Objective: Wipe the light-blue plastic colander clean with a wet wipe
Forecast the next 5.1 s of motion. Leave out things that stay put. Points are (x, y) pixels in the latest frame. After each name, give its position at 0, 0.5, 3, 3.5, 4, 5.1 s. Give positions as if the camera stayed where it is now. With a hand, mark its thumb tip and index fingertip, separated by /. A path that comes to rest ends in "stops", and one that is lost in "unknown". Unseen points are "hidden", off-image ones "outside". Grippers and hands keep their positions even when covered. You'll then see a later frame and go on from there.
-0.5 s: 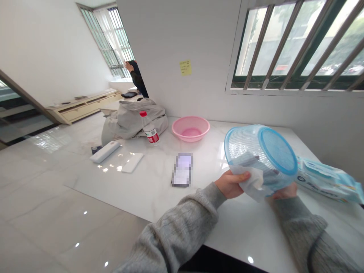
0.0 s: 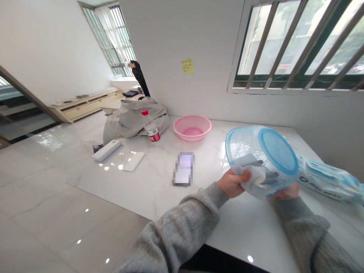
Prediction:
light-blue plastic colander: (262, 159) (262, 158) hidden (266, 144) (242, 145) (261, 140)
white wet wipe: (255, 180) (251, 176) (229, 164) (224, 162) (236, 175) (248, 170)
left hand: (251, 172)/(261, 166) (248, 171)/(256, 171) (231, 154)/(234, 155) (221, 152)/(225, 150) (225, 152)/(240, 154) (246, 163)/(243, 164)
right hand: (273, 167)/(281, 165) (283, 167)/(284, 166) unknown

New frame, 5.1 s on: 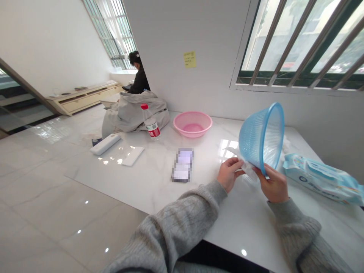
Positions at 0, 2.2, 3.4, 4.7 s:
light-blue plastic colander: (262, 139) (267, 177) hidden (248, 148)
white wet wipe: (247, 168) (214, 156) (229, 157) (243, 164)
left hand: (245, 161)/(243, 162) (225, 148)/(229, 151) (237, 169)/(236, 158) (239, 162)/(242, 161)
right hand: (254, 170)/(251, 165) (295, 186)/(290, 182) unknown

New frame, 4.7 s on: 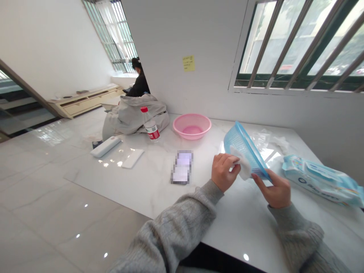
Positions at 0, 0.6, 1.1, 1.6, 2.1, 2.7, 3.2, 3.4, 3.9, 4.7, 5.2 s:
light-blue plastic colander: (246, 150) (254, 155) (254, 162) (267, 172) (277, 148) (262, 142) (261, 142) (250, 144) (251, 144) (253, 151) hidden
white wet wipe: (242, 165) (244, 162) (222, 146) (222, 154) (233, 167) (249, 177) (237, 163) (232, 161) (231, 159) (233, 163) (226, 155)
left hand: (238, 164)/(241, 163) (248, 172)/(241, 148) (222, 152)/(229, 148) (225, 153)/(226, 160) (236, 168)/(238, 167) (251, 179)/(250, 181) (239, 166)/(239, 166) (234, 165)/(234, 166) (233, 165)/(234, 166) (236, 168)/(235, 169) (227, 159)/(226, 161)
right hand: (252, 175)/(255, 172) (252, 177)/(252, 174) (249, 182)/(246, 174) (304, 180)/(307, 181) (324, 170)/(300, 160) (256, 175)/(254, 181) (257, 172)/(255, 167) (255, 174)/(252, 170) (257, 174)/(255, 170) (272, 178)/(271, 183) unknown

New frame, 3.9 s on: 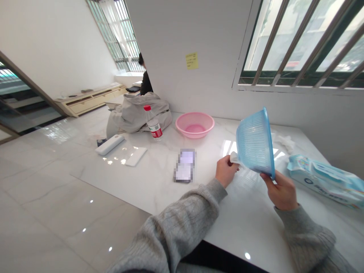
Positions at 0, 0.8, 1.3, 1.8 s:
light-blue plastic colander: (256, 143) (258, 150) hidden hidden
white wet wipe: (235, 159) (236, 162) (229, 154) hidden
left hand: (237, 164)/(237, 165) (239, 167)/(238, 168) (230, 159)/(230, 160) (258, 173)/(255, 175)
right hand: (261, 174)/(259, 169) (277, 178)/(276, 183) unknown

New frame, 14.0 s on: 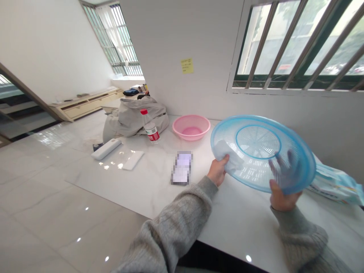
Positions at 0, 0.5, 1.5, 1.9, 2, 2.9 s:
light-blue plastic colander: (263, 154) (259, 151) (269, 150) (268, 150) (269, 152) (278, 145)
white wet wipe: (226, 153) (220, 150) (228, 154) (230, 156) (231, 155) (236, 157)
left hand: (230, 154)/(231, 154) (226, 153)/(223, 152) (235, 157)/(232, 153) (234, 158)/(230, 152) (233, 158)/(230, 152) (229, 153)/(226, 154)
right hand: (267, 178)/(300, 158) (264, 166)/(270, 153) (256, 167)/(259, 154) (258, 166)/(255, 156) (260, 165)/(257, 155) (263, 165)/(266, 154)

